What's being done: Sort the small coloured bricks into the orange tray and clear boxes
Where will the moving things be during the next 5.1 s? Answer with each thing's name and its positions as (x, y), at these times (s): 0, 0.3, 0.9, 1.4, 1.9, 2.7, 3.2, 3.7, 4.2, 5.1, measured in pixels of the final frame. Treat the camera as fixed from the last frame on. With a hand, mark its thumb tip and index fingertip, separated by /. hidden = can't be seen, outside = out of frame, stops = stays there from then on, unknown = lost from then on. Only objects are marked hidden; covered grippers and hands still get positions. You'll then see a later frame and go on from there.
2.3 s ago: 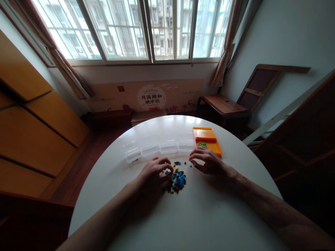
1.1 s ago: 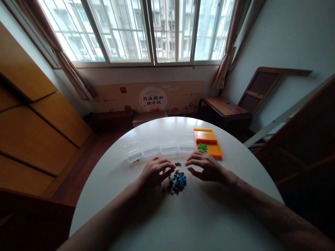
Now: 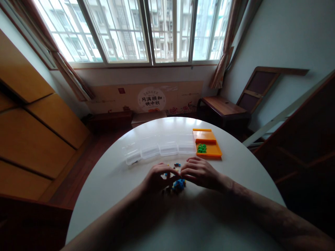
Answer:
small green brick: (179, 174) (180, 176) (180, 176) (180, 176) (180, 176) (191, 161) (203, 148) hidden hidden hidden
left hand: (180, 179)/(178, 177) (180, 179)/(179, 178) (179, 180)/(179, 179) (179, 181)/(179, 180) (179, 181)/(179, 180) (174, 174)/(175, 175) (167, 174)/(169, 175) (172, 178)/(171, 179) (171, 178)/(170, 180) (169, 179)/(172, 180)
right hand: (182, 178)/(182, 177) (182, 180)/(182, 177) (182, 180)/(181, 178) (183, 179)/(182, 178) (182, 180)/(182, 178) (193, 162)/(192, 162) (203, 150)/(204, 150) (185, 175)/(181, 175) (186, 176)/(179, 176) (184, 174)/(182, 175)

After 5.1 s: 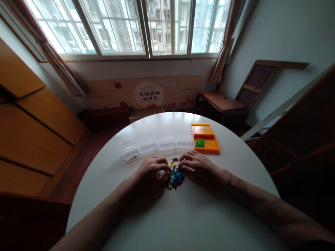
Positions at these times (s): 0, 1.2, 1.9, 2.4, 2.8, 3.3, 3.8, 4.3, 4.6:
small green brick: hidden hidden hidden hidden hidden (179, 169) (185, 156) (202, 140) hidden
left hand: (166, 173)/(169, 174) (167, 173)/(169, 174) (167, 175)/(168, 174) (170, 176)/(172, 175) (170, 172)/(169, 174) (179, 170)/(177, 171) (174, 167)/(176, 166) (165, 164)/(167, 166) (168, 176)/(168, 174)
right hand: (182, 168)/(179, 169) (196, 146)/(196, 149) (188, 160)/(185, 159) (184, 174)/(180, 168) (183, 173)/(180, 170) (180, 175)/(180, 171) (187, 159)/(185, 160) (204, 142)/(204, 142) (190, 160)/(188, 159)

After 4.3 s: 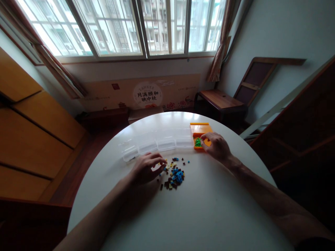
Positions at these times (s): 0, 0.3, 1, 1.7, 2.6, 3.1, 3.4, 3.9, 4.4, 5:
left hand: (165, 165)/(166, 166) (168, 176)/(167, 175) (171, 181)/(171, 178) (156, 171)/(158, 167) (161, 167)/(162, 168) (159, 167)/(159, 168) (159, 167)/(158, 168) (159, 174)/(159, 171) (162, 177)/(160, 176) (158, 176)/(158, 177)
right hand: (203, 141)/(203, 141) (189, 159)/(187, 159) (182, 179)/(176, 175) (183, 168)/(179, 164) (183, 167)/(178, 167) (183, 165)/(177, 164) (186, 162)/(180, 161) (185, 164)/(184, 163) (185, 163)/(184, 166) (184, 165)/(182, 166)

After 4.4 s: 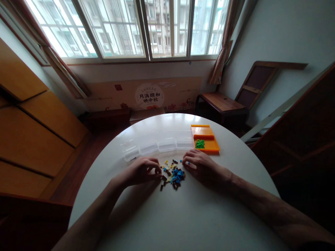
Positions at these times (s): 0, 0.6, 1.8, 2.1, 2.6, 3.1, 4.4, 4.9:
left hand: (162, 177)/(160, 177) (158, 176)/(158, 177) (164, 190)/(167, 175) (165, 185)/(166, 177) (166, 181)/(167, 177) (166, 178)/(167, 177) (167, 177)/(168, 176) (166, 175)/(167, 176)
right hand: (185, 164)/(185, 167) (185, 166)/(182, 166) (183, 186)/(180, 175) (183, 178)/(179, 175) (182, 177)/(180, 176) (182, 176)/(181, 176) (182, 174)/(182, 174) (183, 174)/(180, 173)

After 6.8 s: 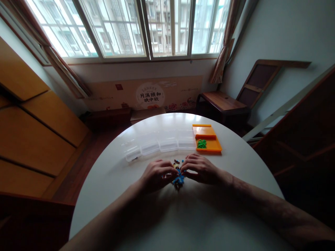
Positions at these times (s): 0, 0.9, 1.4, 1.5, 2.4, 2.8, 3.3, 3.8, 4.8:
small blue brick: (179, 172) (186, 150) (190, 145) stops
small blue brick: hidden hidden (182, 162) (182, 162) (185, 152) (186, 148) stops
left hand: (178, 175)/(177, 176) (172, 167)/(172, 167) (171, 168)/(173, 168) (171, 168)/(173, 168) (172, 168)/(173, 167) (173, 168)/(173, 168) (172, 168)/(173, 168) (172, 168)/(173, 168) (176, 179)/(176, 174)
right hand: (183, 175)/(182, 173) (187, 152)/(186, 153) (183, 162)/(183, 163) (183, 162)/(183, 163) (185, 167)/(183, 167) (186, 171)/(185, 171) (185, 172)/(183, 173) stops

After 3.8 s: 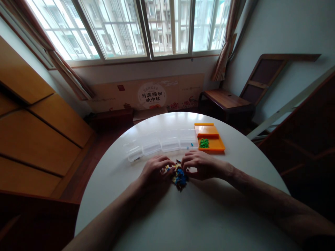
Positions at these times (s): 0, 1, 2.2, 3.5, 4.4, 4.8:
small blue brick: hidden hidden hidden (177, 163) (188, 146) hidden
left hand: (174, 168)/(175, 168) (177, 180)/(178, 175) (177, 178)/(177, 176) (174, 169)/(174, 168) stops
right hand: (186, 173)/(185, 175) (187, 173)/(185, 173) (184, 163)/(184, 163) (181, 164)/(178, 165) (189, 146)/(188, 147) (187, 154)/(184, 155)

